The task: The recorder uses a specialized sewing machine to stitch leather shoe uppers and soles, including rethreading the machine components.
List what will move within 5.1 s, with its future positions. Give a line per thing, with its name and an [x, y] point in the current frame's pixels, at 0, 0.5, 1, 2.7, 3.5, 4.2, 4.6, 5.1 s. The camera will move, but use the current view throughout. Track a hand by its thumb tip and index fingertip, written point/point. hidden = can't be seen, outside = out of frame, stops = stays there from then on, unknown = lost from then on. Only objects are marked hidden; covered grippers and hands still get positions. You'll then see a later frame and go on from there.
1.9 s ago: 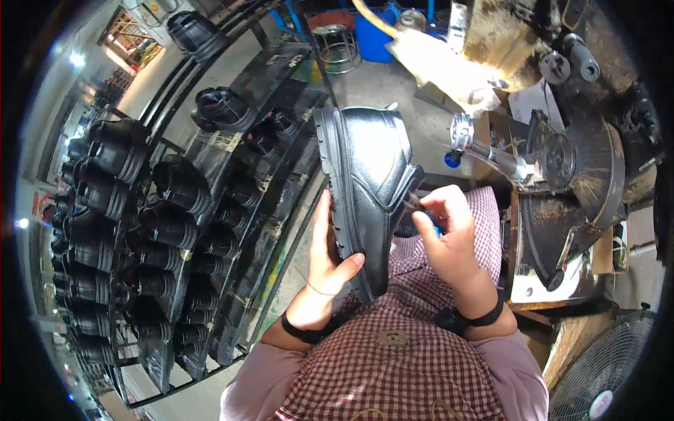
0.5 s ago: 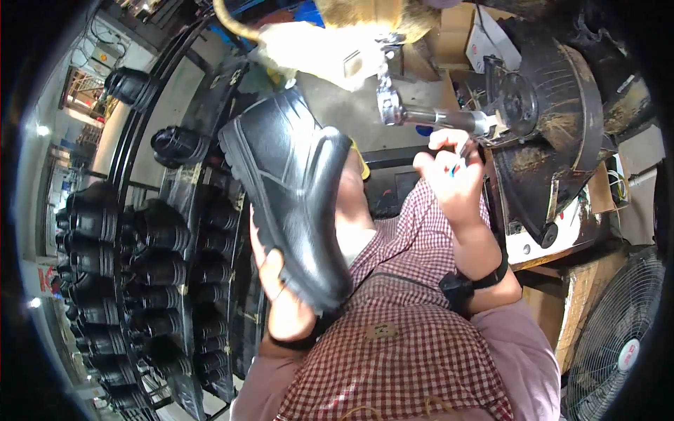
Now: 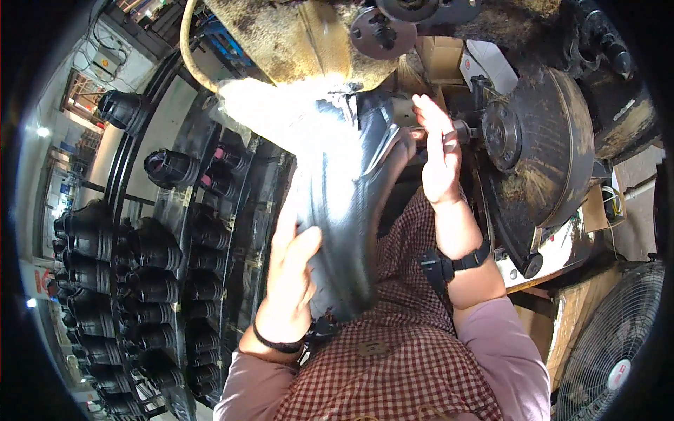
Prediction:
black leather shoe: [342, 200] [373, 168] [371, 167] [382, 189] [394, 204] [377, 168] [376, 154] [300, 184]
blue thread snips: hidden hidden hidden hidden hidden [431, 219] [479, 202] [393, 211]
left hand: [316, 224]/[311, 173] [367, 203]/[334, 144] [354, 185]/[344, 137] [324, 116]/[331, 96] [357, 239]/[344, 176] [336, 140]/[330, 119] [326, 122]/[339, 111] [280, 218]/[248, 181]
right hand: [428, 128]/[419, 106] [414, 124]/[405, 93] [409, 121]/[402, 91] [425, 177]/[424, 163] [453, 183]/[429, 166] [449, 182]/[433, 153] [490, 207]/[474, 189] [372, 214]/[378, 209]

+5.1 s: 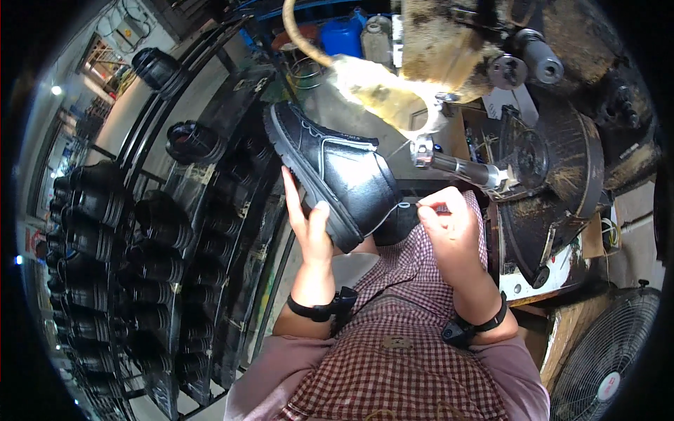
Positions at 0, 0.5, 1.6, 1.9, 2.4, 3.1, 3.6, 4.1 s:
black leather shoe: [335, 179] [332, 181] [116, 137] stops
black leather shoe: [159, 71] [159, 71] [159, 71] [144, 64] [379, 191] [395, 172] [420, 165] [424, 160]
blue thread snips: [437, 212] hidden [417, 223] [420, 211] [426, 212] [473, 163] [473, 190] [481, 178]
left hand: [323, 205]/[291, 166] [291, 220]/[307, 163] [162, 52]/[148, 38] [171, 46]/[160, 52] [407, 263]/[393, 251] [366, 148]/[363, 122] [406, 156]/[394, 115] [387, 124]/[402, 118]
right hand: [418, 212]/[423, 209] [392, 208]/[386, 191] [404, 238]/[400, 205] [404, 215]/[398, 197] [406, 225]/[408, 211] [470, 139]/[454, 154] [432, 190]/[439, 170] [445, 171]/[452, 157]

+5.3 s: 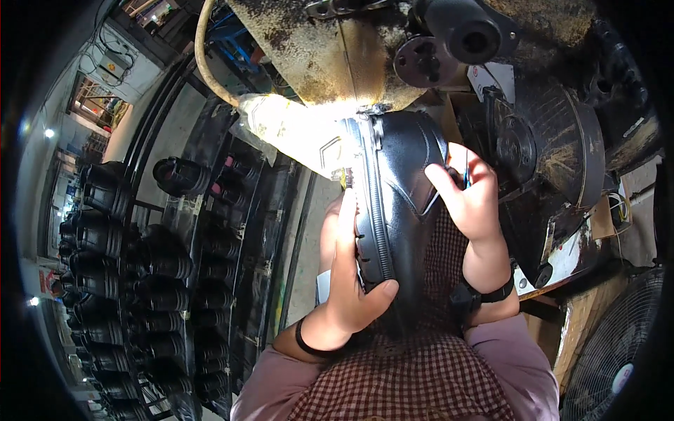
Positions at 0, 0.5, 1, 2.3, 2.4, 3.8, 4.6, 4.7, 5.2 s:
black leather shoe: [398, 210] [395, 192] [395, 177] [416, 221] [415, 217] [391, 164] [270, 190] [272, 197] [139, 145]
blue thread snips: [465, 174] hidden hidden hidden hidden [477, 211] [349, 233] [377, 219] [345, 217]
left hand: [393, 275]/[356, 193] [374, 201]/[356, 157] [374, 190]/[375, 164] [399, 221]/[374, 169] [418, 286]/[377, 203] [337, 139]/[343, 126] [290, 235]/[245, 199] [265, 237]/[248, 191] [139, 178]/[152, 136]
right hand: [431, 168]/[438, 157] [454, 146]/[443, 118] [437, 147]/[425, 119] [451, 211]/[438, 176] [453, 208]/[439, 174] [491, 198]/[467, 178] [323, 230]/[336, 223] [347, 212]/[359, 198] [340, 215]/[323, 191]

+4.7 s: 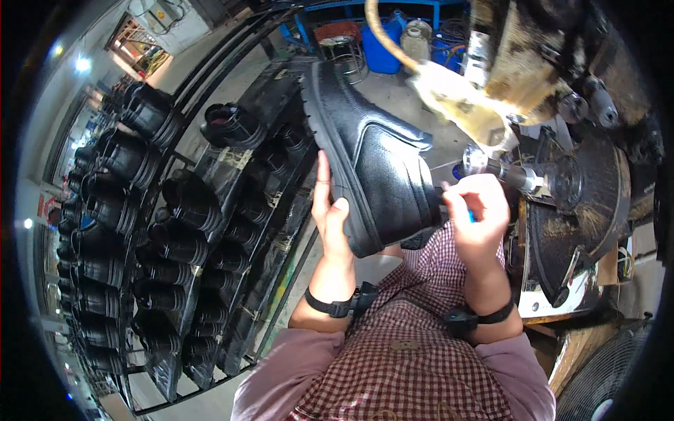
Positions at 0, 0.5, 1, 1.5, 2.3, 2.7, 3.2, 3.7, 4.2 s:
black leather shoe: [371, 163] [220, 72] [182, 78] stops
black leather shoe: [233, 125] [233, 125] [233, 125] [224, 151] [203, 167] stops
black leather shoe: [272, 156] [272, 156] [272, 156] [272, 156] [275, 159] [277, 160] [418, 221] [463, 170] [474, 172]
blue thread snips: [463, 208] [434, 201] [439, 222] [436, 230] [458, 229] [446, 216] [458, 254] [482, 235] [509, 211]
left hand: [345, 202]/[328, 154] [203, 108]/[231, 70] [272, 107]/[243, 93] [197, 139]/[199, 151] [279, 161]/[275, 151] [303, 157]/[297, 166] [400, 252]/[400, 200] [428, 144]/[427, 122] [443, 156]/[437, 131]
right hand: [437, 196]/[451, 186] [427, 198]/[423, 172] [420, 232]/[417, 202] [421, 235]/[416, 216] [449, 226]/[439, 218] [435, 214]/[423, 206] [446, 232]/[442, 228] [504, 166]/[493, 172] [480, 206]/[487, 184]

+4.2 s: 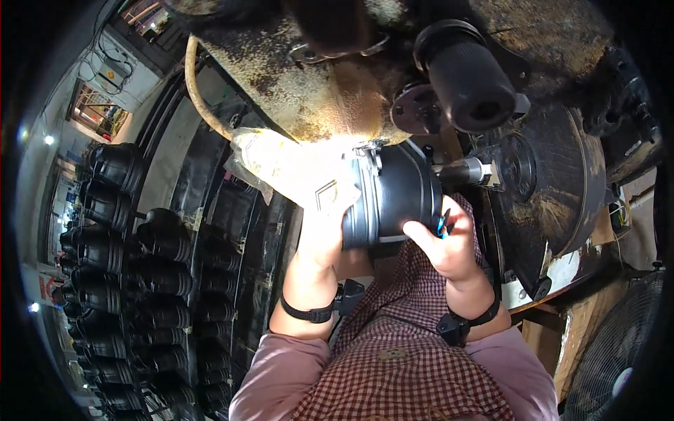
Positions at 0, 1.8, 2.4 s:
black leather shoe: [388, 195] [385, 218] [383, 197]
left hand: [349, 187]/[342, 157] [372, 231]/[358, 180] [357, 186]/[376, 156]
right hand: [406, 228]/[410, 200] [433, 180]/[424, 148] [430, 157]/[419, 133]

